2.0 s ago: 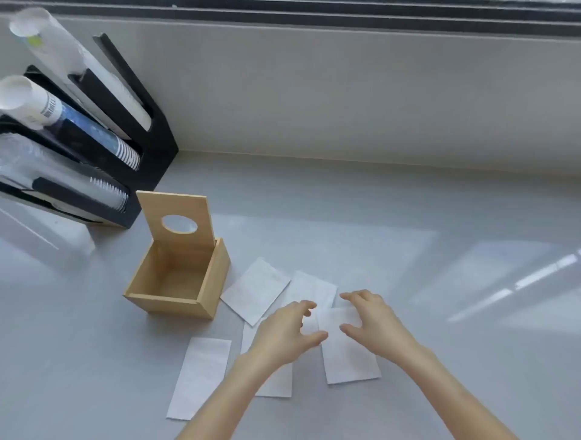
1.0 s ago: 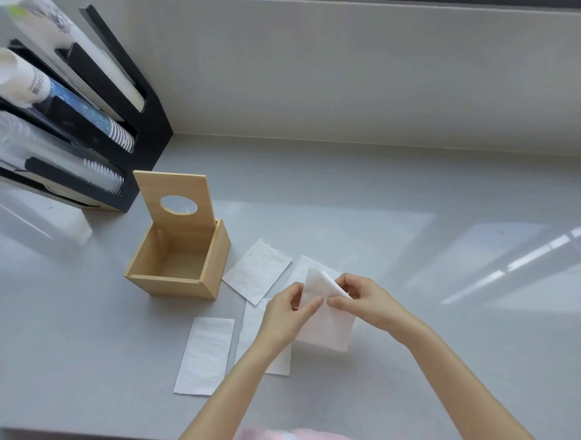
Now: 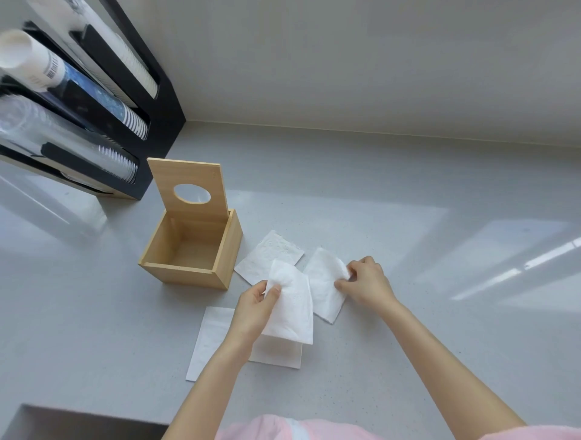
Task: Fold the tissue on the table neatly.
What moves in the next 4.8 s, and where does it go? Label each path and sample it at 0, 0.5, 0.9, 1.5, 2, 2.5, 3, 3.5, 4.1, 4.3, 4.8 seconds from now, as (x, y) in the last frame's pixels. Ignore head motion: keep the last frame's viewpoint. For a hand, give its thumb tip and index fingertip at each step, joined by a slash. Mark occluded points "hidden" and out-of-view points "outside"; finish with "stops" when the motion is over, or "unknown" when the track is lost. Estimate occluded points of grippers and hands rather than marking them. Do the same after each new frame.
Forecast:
white folded tissue: (325, 284) (340, 268) (308, 311) (302, 323) (243, 324) (243, 327) (254, 327) hidden hidden hidden hidden
white folded tissue: (276, 347) (276, 347) (276, 347) (276, 347) (276, 347) (273, 360) (296, 374) (259, 393) (257, 394) (267, 378) (236, 382)
left hand: (280, 283)/(290, 289) (277, 284)/(295, 285) (282, 284)/(305, 287) (285, 300)/(302, 300) (238, 300)/(252, 297) (237, 300)/(251, 298) (244, 301)/(259, 298) (276, 310)/(292, 312) (277, 308)/(286, 304) (269, 307)/(290, 309) (259, 310)/(278, 310)
right hand: (338, 280)/(344, 277) (345, 255)/(341, 251) (321, 295)/(311, 283) (313, 302)/(308, 295) (291, 308)/(301, 283) (305, 307)/(302, 301) (331, 310)/(321, 295) (294, 306)/(286, 283) (288, 307)/(278, 283) (300, 306)/(290, 285) (292, 306)/(281, 284)

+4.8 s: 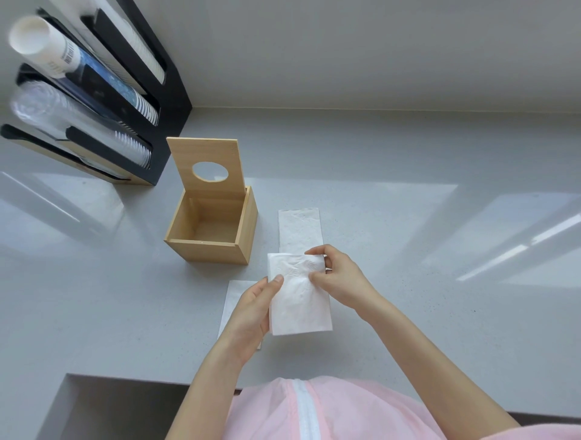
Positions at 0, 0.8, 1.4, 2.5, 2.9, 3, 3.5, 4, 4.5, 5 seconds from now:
white folded tissue: (300, 294) (123, 323) (110, 338) hidden hidden hidden hidden hidden hidden hidden
white folded tissue: (233, 307) (233, 307) (240, 307) (212, 326) (212, 326) (215, 325) (223, 310) (233, 298) (233, 299) hidden
white folded tissue: (300, 230) (300, 230) (300, 230) (300, 230) (300, 230) (300, 230) (300, 230) (294, 230) (277, 217) (236, 298)
left hand: (284, 277)/(301, 277) (194, 299)/(206, 295) (186, 308)/(201, 301) (199, 307)/(222, 304) (212, 313)/(227, 305) (214, 312)/(229, 305) (220, 298)/(233, 291) (228, 289)/(241, 282) (229, 289)/(241, 283) (220, 290)/(240, 284)
right hand: (314, 273)/(302, 253) (252, 301)/(263, 275) (265, 292)/(263, 288) (234, 305)/(230, 295) (232, 305)/(231, 295) (233, 303)/(232, 294) (308, 241)/(330, 235) (310, 244)/(316, 243) (294, 236)/(294, 228) (256, 315)/(250, 303)

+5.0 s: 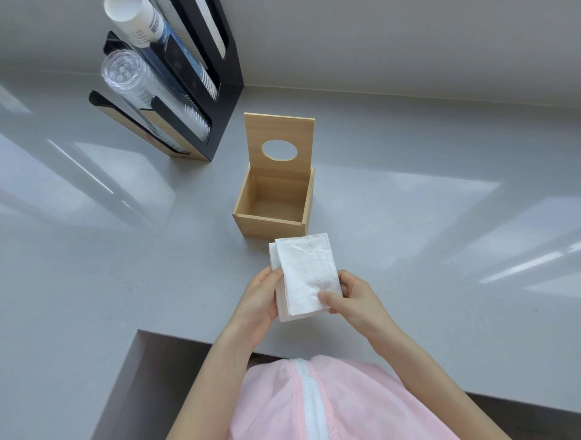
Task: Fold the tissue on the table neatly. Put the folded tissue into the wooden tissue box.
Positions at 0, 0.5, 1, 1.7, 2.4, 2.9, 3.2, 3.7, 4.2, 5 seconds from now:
white folded tissue: (308, 274) (301, 288) (290, 287) (291, 288) (288, 276) (274, 240) (267, 202) (271, 197) (274, 206) (273, 208)
left hand: (287, 266)/(304, 262) (286, 279)/(297, 275) (282, 281)/(290, 267) (272, 276)/(277, 269) (265, 264)/(270, 257) (246, 224)/(249, 219) (243, 189)/(240, 186) (249, 181)/(249, 180) (246, 195)/(259, 188) (258, 201)/(250, 210)
right hand: (321, 292)/(315, 280) (317, 305)/(307, 293) (307, 288)/(315, 273) (309, 292)/(311, 280) (315, 269)/(312, 268) (308, 231)/(304, 236) (302, 193)/(303, 195) (302, 182)/(303, 181) (302, 197)/(293, 201) (290, 204)/(290, 213)

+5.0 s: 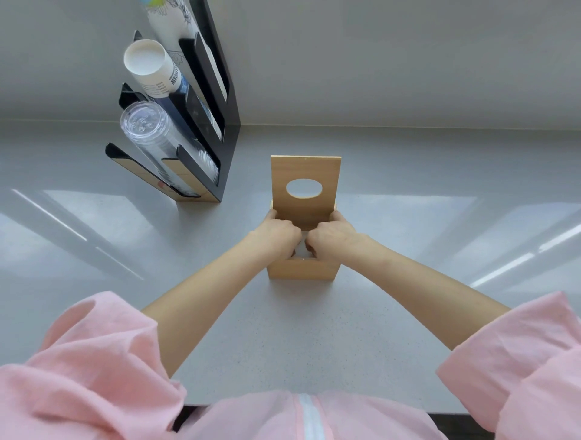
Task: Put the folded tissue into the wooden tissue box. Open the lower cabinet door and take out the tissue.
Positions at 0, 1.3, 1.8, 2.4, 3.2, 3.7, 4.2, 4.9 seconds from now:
white cabinet door: hidden hidden (309, 411) (309, 411) (286, 410) (295, 415) outside outside
left hand: (284, 241)/(278, 251) (310, 347)/(292, 312) outside/(302, 422) outside outside/(325, 417) outside/(334, 419) outside outside
right hand: (318, 240)/(317, 250) (361, 353)/(357, 301) outside/(366, 394) outside outside/(375, 402) outside/(369, 416) outside outside

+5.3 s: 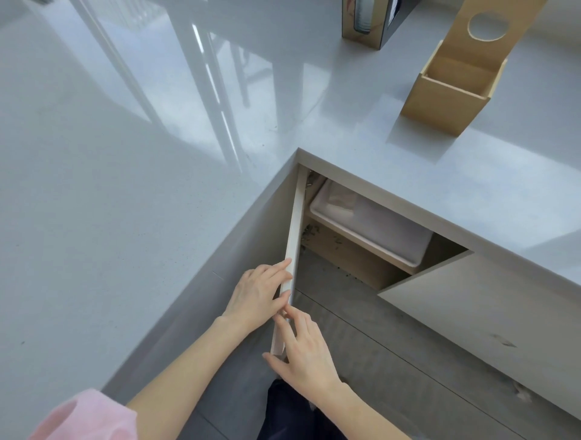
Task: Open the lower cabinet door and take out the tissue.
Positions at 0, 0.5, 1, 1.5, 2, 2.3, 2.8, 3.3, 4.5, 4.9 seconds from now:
white cabinet door: (290, 265) (262, 241) stops
stack of white tissues: (342, 199) (342, 199) (342, 199) (342, 199) (342, 199) (342, 199) (342, 199) (346, 202) (357, 246) (365, 242)
left hand: (290, 288)/(292, 276) (331, 267)/(331, 242) (354, 263)/(348, 236) (361, 264)/(355, 241) (354, 249)/(349, 226) (348, 228)/(339, 211) (340, 208)/(333, 199) (333, 210)/(335, 202) (344, 247)/(346, 243) (350, 247)/(346, 238)
right hand: (262, 358)/(271, 314) (327, 303)/(343, 268) (370, 282)/(382, 250) (378, 284)/(388, 256) (374, 264)/(385, 240) (363, 242)/(374, 223) (357, 208)/(357, 213) (346, 206)/(345, 209) (366, 264)/(363, 256) (358, 260)/(358, 255)

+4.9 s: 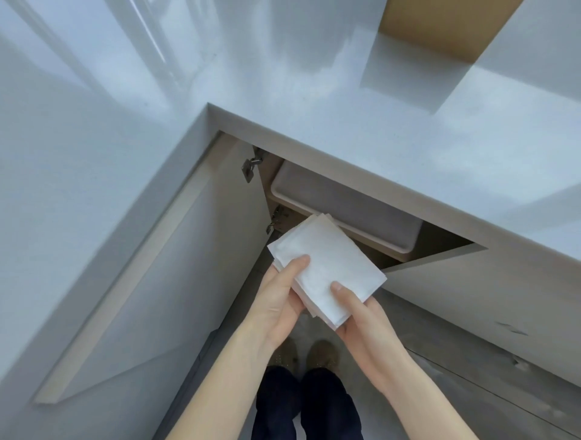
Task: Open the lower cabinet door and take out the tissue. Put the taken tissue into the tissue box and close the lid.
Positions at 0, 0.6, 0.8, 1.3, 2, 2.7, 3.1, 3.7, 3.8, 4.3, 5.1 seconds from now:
stack of white tissues: (326, 269) hidden hidden hidden hidden hidden hidden outside outside outside outside
left hand: (314, 258)/(310, 239) (312, 235)/(311, 226) (314, 205)/(314, 190) (387, 103)/(360, 96) outside outside outside outside outside outside outside
right hand: (326, 281)/(328, 265) (362, 239)/(374, 223) (373, 204)/(387, 187) (460, 101)/(459, 93) outside outside outside outside outside outside outside

